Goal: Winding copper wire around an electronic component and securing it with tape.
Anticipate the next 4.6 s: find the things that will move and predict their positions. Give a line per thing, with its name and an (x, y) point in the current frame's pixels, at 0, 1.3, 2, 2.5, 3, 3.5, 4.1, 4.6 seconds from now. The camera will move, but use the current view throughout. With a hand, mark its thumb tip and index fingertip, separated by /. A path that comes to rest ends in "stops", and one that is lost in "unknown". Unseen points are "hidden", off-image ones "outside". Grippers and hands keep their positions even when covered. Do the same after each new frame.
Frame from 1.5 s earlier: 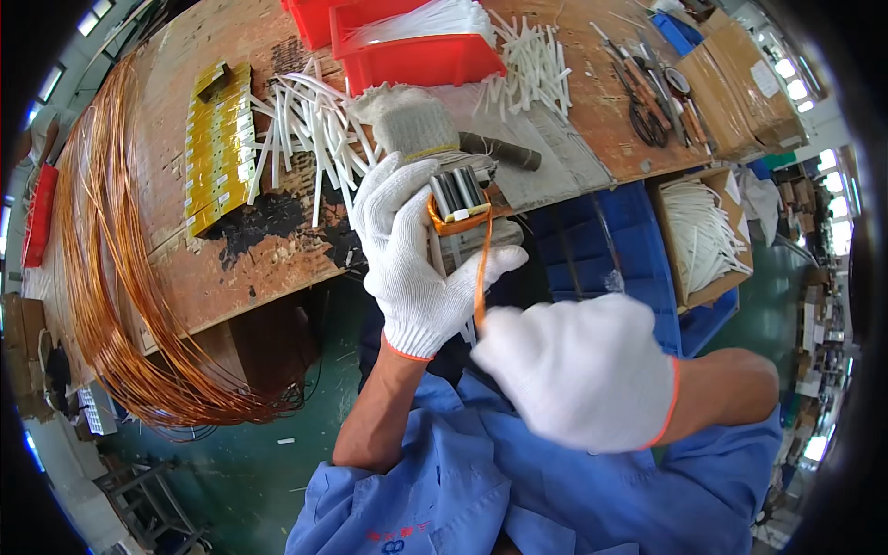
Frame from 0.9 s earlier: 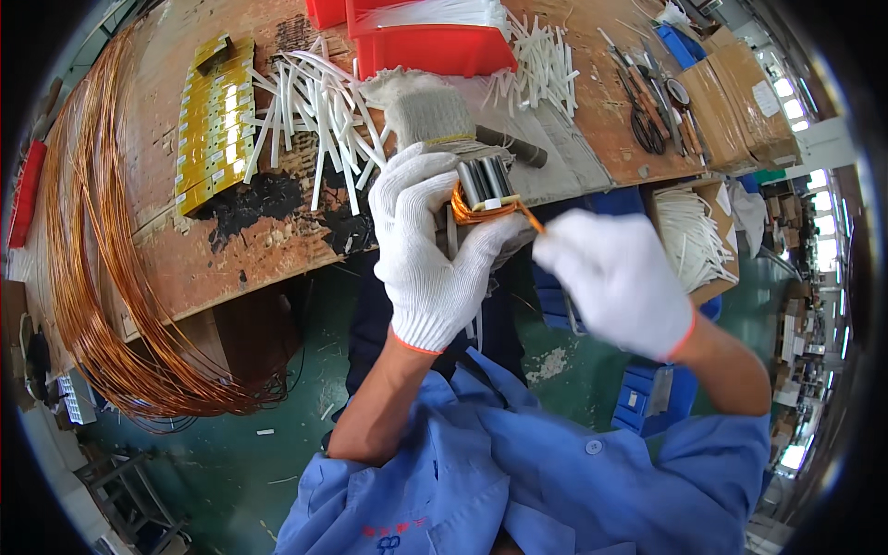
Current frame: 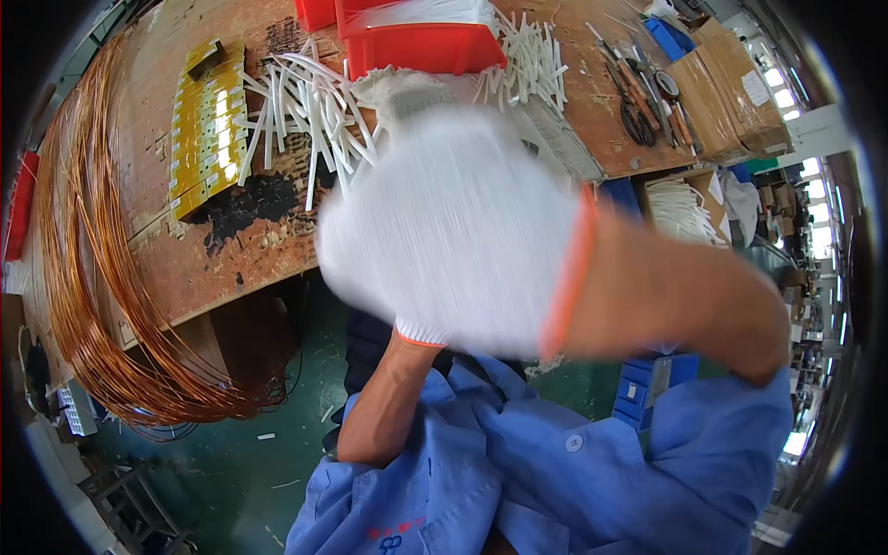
copper wire length: hidden hidden hidden (451, 211) (459, 197) (431, 197) (419, 203) (434, 211)
left hand: (471, 247)/(432, 219) (469, 229)/(416, 206) (467, 228)/(400, 197) (449, 218)/(413, 183) (444, 213)/(410, 177) (411, 216)/(383, 185) (400, 220)/(378, 197) (432, 223)/(390, 188)
right hand: (405, 258)/(422, 238) (396, 225)/(399, 211) (381, 210)/(396, 200) (502, 301)/(506, 291) (557, 231)/(549, 249) (542, 244)/(530, 263) (471, 317)/(487, 303) (414, 317)/(405, 281)

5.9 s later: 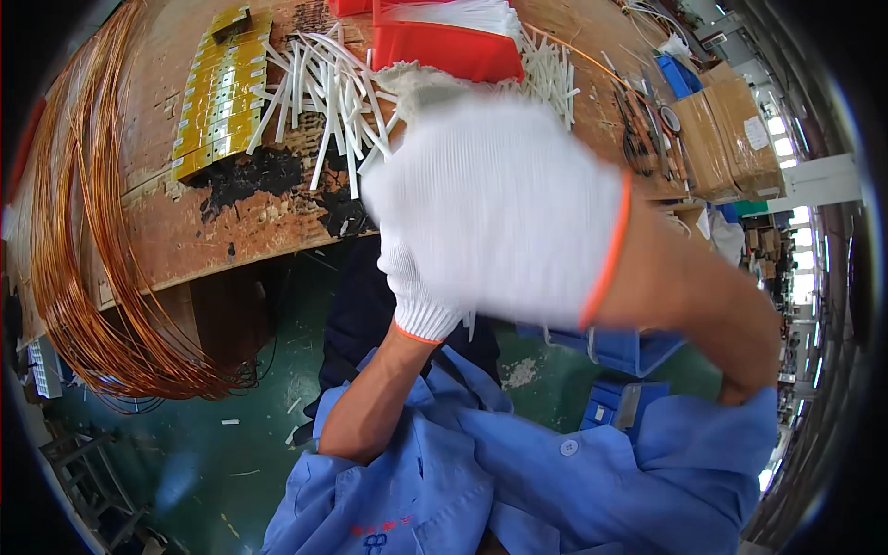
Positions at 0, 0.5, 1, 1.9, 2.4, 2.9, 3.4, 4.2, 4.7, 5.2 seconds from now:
copper wire length: (572, 50) (511, 208) (484, 204) (501, 215) (469, 205) (492, 204) (470, 209) (478, 211) (467, 215) (480, 200)
left hand: (499, 223)/(457, 178) (526, 238)/(490, 161) (514, 226)/(467, 162) (516, 228)/(490, 166) (515, 227)/(472, 170) (513, 228)/(469, 141) (520, 233)/(480, 169) (505, 341)/(552, 319) (509, 336)/(526, 330) (510, 339)/(546, 326)
right hand: (424, 225)/(420, 183) (533, 330)/(523, 297) (530, 175)/(547, 207) (529, 374)/(542, 360) (461, 135)/(462, 123) (486, 322)/(499, 298) (498, 152)/(489, 163) (523, 371)/(505, 378) (580, 219)/(582, 210) (585, 144)/(576, 133)

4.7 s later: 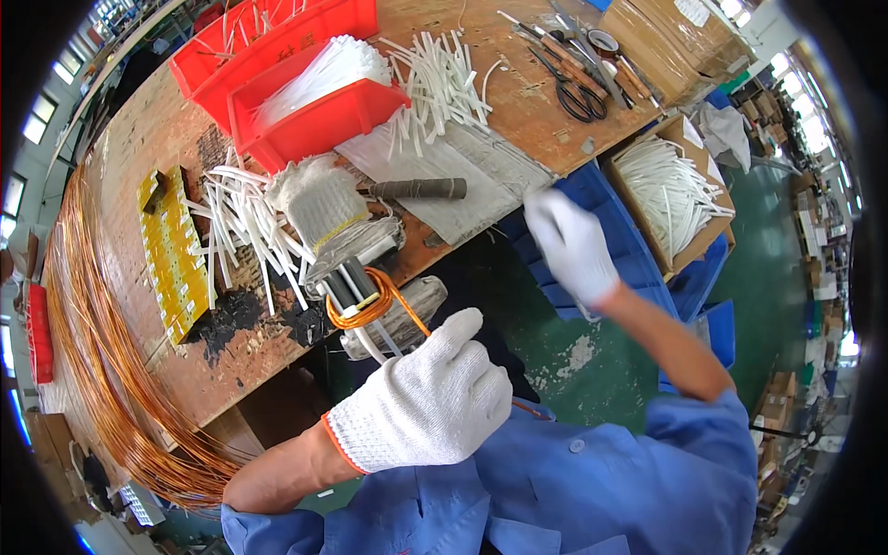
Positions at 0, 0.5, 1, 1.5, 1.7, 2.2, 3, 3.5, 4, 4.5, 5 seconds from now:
copper wire length: (382, 298) (374, 291) (393, 303) (426, 309) (423, 308) (416, 305) (473, 361) (479, 355) (492, 296) (470, 318) (449, 339)
white insulating sleeve: hidden hidden hidden hidden hidden hidden (555, 457) (574, 431) (582, 405) (572, 422) (561, 440)
left hand: (468, 391)/(481, 383) (467, 396)/(496, 375) (484, 390)/(518, 369) (488, 389)/(528, 366) unknown
right hand: (532, 216)/(533, 203) (507, 128)/(494, 121) (600, 362)/(597, 356) (578, 406)/(578, 383) (570, 409)/(572, 388) (557, 409)/(561, 385) (518, 412)/(504, 416) (522, 389)/(514, 406) (522, 327)/(513, 356) (488, 374)/(480, 381) (491, 371)/(487, 401)

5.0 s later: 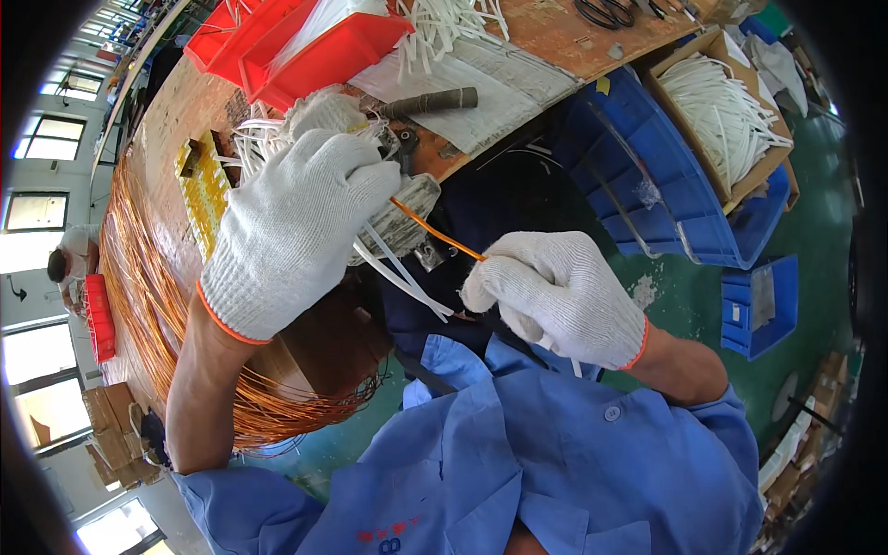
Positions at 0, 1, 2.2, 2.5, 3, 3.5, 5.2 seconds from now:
copper wire length: (433, 232) (361, 177) (327, 208) stops
white insulating sleeve: (574, 365) (470, 267) (363, 190) (372, 182) (366, 196) (377, 202) (379, 202)
white zip tie: hidden hidden (376, 276) (376, 276) (376, 276) (351, 236) (342, 235)
left hand: (354, 207)/(385, 175) (366, 250)/(377, 208) (350, 221)/(347, 248) (348, 216)/(319, 153) (364, 224)/(332, 148) (374, 223)/(336, 147) (378, 218)/(342, 152)
right hand: (486, 270)/(485, 308) (549, 371)/(547, 380) (452, 313)/(463, 272) (498, 327)/(498, 332) (502, 115)/(506, 96) (375, 282)/(379, 262) (374, 243)/(373, 251)

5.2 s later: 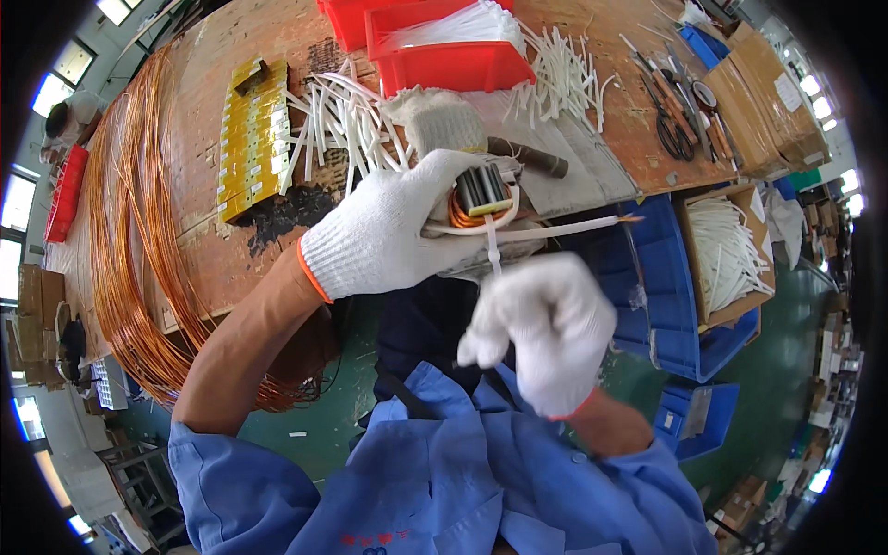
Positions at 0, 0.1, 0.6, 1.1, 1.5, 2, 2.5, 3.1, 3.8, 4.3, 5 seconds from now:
dark core assembly with yellow end plate: (483, 190) (483, 190) (483, 190) (483, 190) (483, 190) hidden hidden (273, 56) outside hidden hidden
copper wire length: (465, 218) (465, 218) (465, 218) (465, 218) (465, 218) hidden hidden (268, 67) outside hidden hidden
white insulating sleeve: (481, 229) (483, 232) (461, 228) (433, 224) (467, 223) hidden hidden (321, 100) hidden hidden hidden
white zip tie: (494, 254) (505, 279) (502, 283) (500, 287) (498, 291) (498, 291) (485, 309) hidden hidden hidden hidden
dark core assembly with yellow end plate: (250, 75) (250, 75) (250, 75) (250, 75) (250, 75) (250, 75) (250, 75) (250, 75) (250, 75) (255, 84) (365, 165)
left hand: (472, 243)/(466, 166) (475, 245)/(466, 165) (454, 243)/(457, 172) (468, 243)/(451, 184) (457, 240)/(462, 155) (509, 219)/(490, 177) (509, 195)/(456, 167) (275, 78)/(273, 48) (239, 177)/(225, 151) (246, 97)/(253, 61) (348, 156)/(370, 114)
right hand: (511, 273)/(498, 278) (542, 355)/(526, 337) (480, 201)/(476, 182) (486, 172)/(461, 187) (553, 257)/(551, 232) (523, 271)/(498, 268) (513, 326)/(546, 272) (314, 175)/(308, 186) outside (378, 39)/(340, 14) (520, 304)/(518, 262)

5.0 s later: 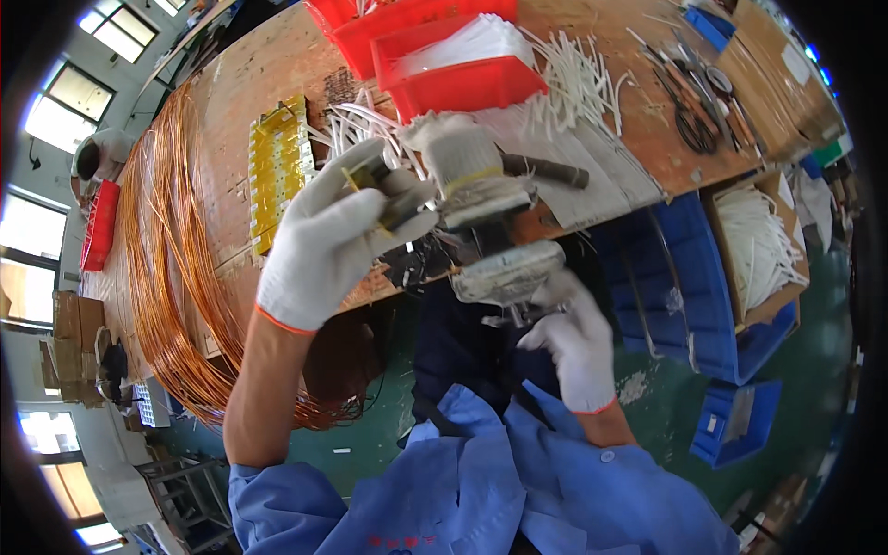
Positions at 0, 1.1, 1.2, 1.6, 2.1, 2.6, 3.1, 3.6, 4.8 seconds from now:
dark core assembly with yellow end plate: (386, 198) (474, 212) (472, 221) (475, 217) (476, 215) (488, 226) stops
metal vise handle: (511, 319) (502, 317) (501, 313) (497, 313) (492, 314) (510, 321) stops
copper wire length: hidden hidden hidden hidden hidden hidden hidden (266, 354) (390, 371)
left hand: (368, 191)/(389, 146) (480, 240)/(453, 181) (472, 246)/(449, 190) (483, 241)/(450, 180) (480, 244)/(450, 184) (360, 242)/(369, 225) (216, 259)/(202, 261) (224, 280)/(244, 284) (285, 277)/(306, 261)
right hand: (552, 320)/(549, 278) (531, 317)/(536, 272) (571, 286)/(572, 254) (540, 321)/(549, 274) (480, 355)/(498, 302) (508, 352)/(461, 312) (476, 379)/(461, 387) (385, 423)/(382, 366) (503, 433)/(495, 413)

